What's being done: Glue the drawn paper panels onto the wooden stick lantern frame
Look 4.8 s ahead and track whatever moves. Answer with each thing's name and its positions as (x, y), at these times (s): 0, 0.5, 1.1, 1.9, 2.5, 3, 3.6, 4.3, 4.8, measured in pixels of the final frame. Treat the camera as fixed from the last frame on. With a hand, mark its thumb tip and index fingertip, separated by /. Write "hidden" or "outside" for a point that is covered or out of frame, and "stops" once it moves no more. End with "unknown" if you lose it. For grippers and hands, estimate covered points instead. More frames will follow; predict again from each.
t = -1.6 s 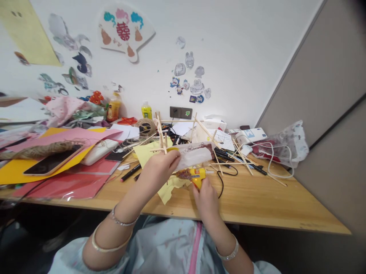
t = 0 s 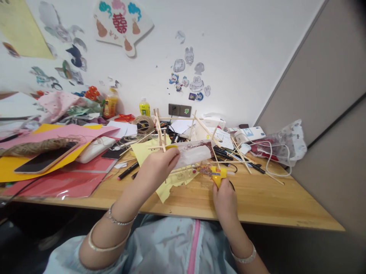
yellow hot glue gun: (217, 174) (219, 173) (242, 171) (235, 176) stops
paper panel with tree drawing: (191, 154) (191, 153) (185, 162) (185, 158) stops
left hand: (177, 155)/(176, 158) (178, 156)/(176, 159) (172, 173)/(165, 179) (165, 170)/(159, 158) (164, 172)/(159, 157) (165, 172)/(160, 158) (165, 172)/(162, 161) stops
right hand: (217, 183)/(218, 185) (219, 183)/(222, 185) (241, 175)/(244, 175) (202, 165)/(206, 158) (178, 178)/(178, 180) (194, 173)/(190, 175) (194, 171)/(193, 174) (194, 170)/(193, 174) (191, 171)/(186, 170)

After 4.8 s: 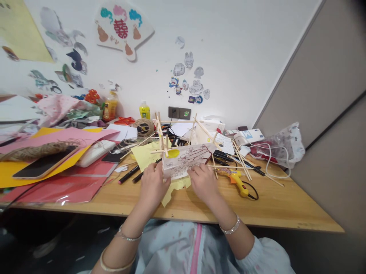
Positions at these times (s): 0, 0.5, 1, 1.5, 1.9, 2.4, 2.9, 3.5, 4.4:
paper panel with tree drawing: (186, 161) (186, 160) (187, 160) (186, 160) (186, 161) (187, 160) (187, 159) (181, 159) (195, 150)
left hand: (166, 176)/(163, 165) (166, 176)/(163, 166) (166, 175)/(163, 165) (167, 175)/(163, 165) (166, 175)/(162, 165) (168, 175)/(162, 164) (169, 174)/(164, 165) (163, 165)/(156, 157) (179, 136)/(177, 130)
right hand: (192, 174)/(187, 172) (190, 172)/(186, 171) (195, 174)/(188, 170) (196, 173)/(195, 176) (196, 172)/(196, 174) (207, 173)/(202, 172) (234, 176)/(239, 177) (235, 177)/(239, 175) (214, 119)/(211, 124)

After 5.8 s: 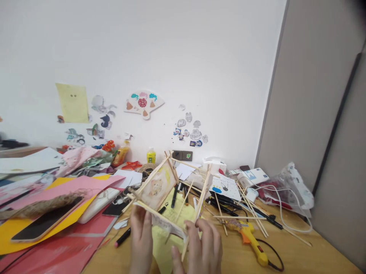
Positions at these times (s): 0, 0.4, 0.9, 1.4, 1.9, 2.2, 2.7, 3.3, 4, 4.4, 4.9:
wooden stick lantern frame with panels: (174, 204) (181, 205) (186, 212) (188, 210) (188, 208) (187, 209) (186, 210) (185, 210) (186, 210) (183, 209) (181, 214)
paper panel with tree drawing: (164, 223) (164, 218) (166, 213) (167, 210) (161, 208) (161, 210) (162, 202) (160, 200) (164, 212) (163, 212) (164, 223)
left hand: (149, 209)/(140, 198) (152, 195)/(152, 189) unknown
right hand: (175, 247)/(185, 222) (164, 255)/(180, 211) (229, 192)/(229, 182) (222, 186)/(217, 188) (221, 185)/(219, 184) (222, 184)/(219, 184) (222, 183)/(218, 182) (222, 183)/(218, 183) (232, 189)/(228, 189) (206, 231)/(200, 229) (204, 232)/(200, 224)

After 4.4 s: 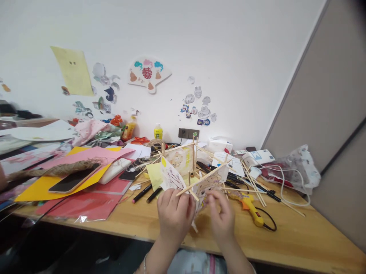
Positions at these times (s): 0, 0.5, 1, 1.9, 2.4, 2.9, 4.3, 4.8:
wooden stick lantern frame with panels: (190, 178) (190, 181) (189, 178) (207, 172) (192, 173) (183, 169) (187, 167) (187, 165)
paper panel with tree drawing: (173, 179) (175, 187) (180, 182) (206, 184) (198, 184) hidden (201, 173) (200, 175)
left hand: (188, 196)/(189, 201) (168, 201)/(171, 196) (189, 203)/(194, 199) (174, 179)/(176, 177) (174, 191)/(173, 194) (192, 194)/(191, 202) (195, 174)/(191, 172) (191, 169)/(188, 166)
right hand: (212, 196)/(206, 195) (211, 197)/(207, 190) (197, 186)/(199, 170) (246, 161)/(241, 164) (225, 153)/(221, 157) (210, 147)/(208, 147) (192, 208)/(188, 187) (192, 211)/(183, 192)

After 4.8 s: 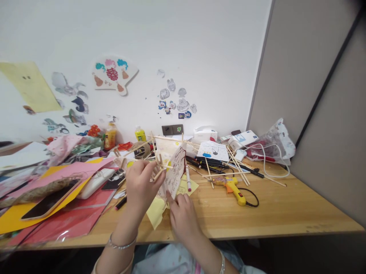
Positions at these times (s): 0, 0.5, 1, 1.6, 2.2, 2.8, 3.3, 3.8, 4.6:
yellow hot glue gun: (232, 186) (232, 186) (232, 186) (228, 185) (218, 182) (208, 188) (206, 186) stops
wooden stick lantern frame with panels: (161, 164) (161, 163) (161, 165) (168, 164) (173, 162) (174, 165) stops
paper panel with tree drawing: (176, 170) (173, 169) (178, 178) (183, 177) (186, 167) (188, 168) (187, 167) stops
left hand: (162, 168)/(158, 165) (162, 157)/(158, 154) (176, 165)/(172, 163) (184, 168)/(174, 165) (180, 160)/(168, 160) (177, 165)/(179, 156) (178, 167)/(179, 157) (176, 166)/(179, 156) (173, 169)/(178, 150)
right hand: (176, 207)/(164, 191) (177, 207)/(165, 190) (209, 189)/(206, 180) (226, 187)/(233, 181) (213, 185)/(228, 170) (199, 192)/(221, 181) (199, 190)/(219, 180) stops

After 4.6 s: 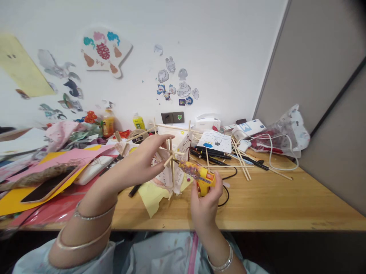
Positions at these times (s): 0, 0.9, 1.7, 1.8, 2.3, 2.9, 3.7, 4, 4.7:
yellow hot glue gun: (202, 177) (203, 184) (203, 186) (203, 186) (198, 189) (199, 189) (191, 199) (187, 205) hidden
wooden stick lantern frame with panels: (166, 156) (165, 157) (165, 158) (165, 158) (163, 159) stops
paper panel with tree drawing: (182, 155) (181, 160) (180, 161) (180, 161) (178, 162) (177, 162) (176, 164) (174, 164) (176, 159)
left hand: (167, 159)/(173, 138) (166, 152)/(171, 138) (165, 154)/(171, 139) (165, 154)/(171, 139) (166, 159)/(172, 146) (166, 158)/(172, 146) (166, 158)/(172, 146) (165, 158)/(172, 146) (167, 158)/(172, 149)
right hand: (197, 183)/(216, 172) (200, 189)/(213, 177) (203, 195)/(211, 180) (202, 196)/(210, 180) (198, 196)/(207, 180) (200, 198)/(206, 181) (199, 206)/(192, 191) (199, 211)/(193, 195) unknown

